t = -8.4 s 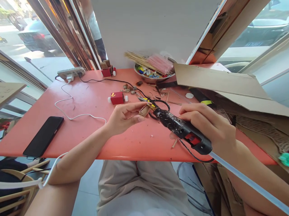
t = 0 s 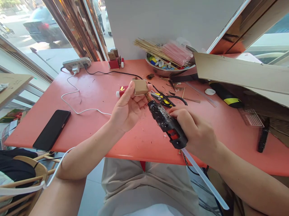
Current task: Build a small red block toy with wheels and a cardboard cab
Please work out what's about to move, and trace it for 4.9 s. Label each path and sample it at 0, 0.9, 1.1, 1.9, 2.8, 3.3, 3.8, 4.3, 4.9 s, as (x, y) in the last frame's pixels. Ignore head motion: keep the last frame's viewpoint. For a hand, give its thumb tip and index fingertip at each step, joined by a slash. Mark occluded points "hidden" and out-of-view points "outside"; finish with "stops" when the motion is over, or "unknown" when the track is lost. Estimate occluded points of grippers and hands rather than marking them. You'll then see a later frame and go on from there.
black hot glue gun: (167, 123) (207, 112) (200, 121) hidden hidden hidden hidden hidden hidden
small brown cardboard cab: (140, 87) (135, 82) (140, 85) (147, 92) stops
left hand: (134, 78)/(140, 76) (126, 75)/(136, 73) (132, 78)/(141, 75) (139, 86)/(144, 88) (137, 85)/(146, 82) (136, 85)/(144, 80) (136, 83)/(147, 79) (138, 83)/(149, 82) (152, 95)/(147, 101)
right hand: (173, 120)/(166, 125) (199, 118)/(196, 114) (202, 124)/(197, 122) (148, 99)/(143, 99) (144, 99)/(143, 103) (146, 97)/(145, 102) (145, 99)/(145, 105) (148, 98)/(147, 104) (150, 97)/(147, 105)

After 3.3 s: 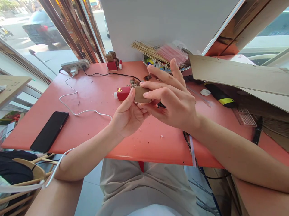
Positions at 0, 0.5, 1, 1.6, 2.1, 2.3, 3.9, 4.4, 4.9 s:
small brown cardboard cab: (141, 95) (142, 95) (143, 95) (143, 93) (140, 92) (139, 90) (136, 90) (138, 92) (141, 94)
left hand: (133, 86)/(140, 81) (133, 85)/(144, 81) (135, 84)/(145, 83) (148, 96)/(143, 102) (143, 94)/(142, 98) (140, 94)/(142, 91) (136, 90)/(138, 89) (140, 92)/(140, 91) (143, 95)/(144, 93)
right hand: (142, 98)/(141, 103) (141, 100)/(141, 105) (144, 99)/(144, 105) (147, 98)/(144, 106) (142, 99)/(139, 104) (144, 100)/(136, 101) (176, 67)/(179, 65) (173, 57)/(191, 78) unknown

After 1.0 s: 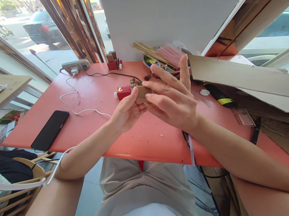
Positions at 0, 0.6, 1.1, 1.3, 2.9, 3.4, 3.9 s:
small brown cardboard cab: (143, 94) (142, 93) (140, 92) (139, 89) (136, 89) (138, 91) (141, 93)
left hand: (135, 84)/(145, 83) (148, 96)/(143, 101) (143, 93)/(142, 97) (139, 93)/(142, 91) (136, 90)/(138, 88) (140, 92)/(140, 91) (143, 94)/(144, 92)
right hand: (144, 98)/(144, 104) (146, 97)/(144, 106) (142, 99)/(139, 103) (144, 99)/(136, 100) (176, 67)/(179, 64) (172, 56)/(190, 77) unknown

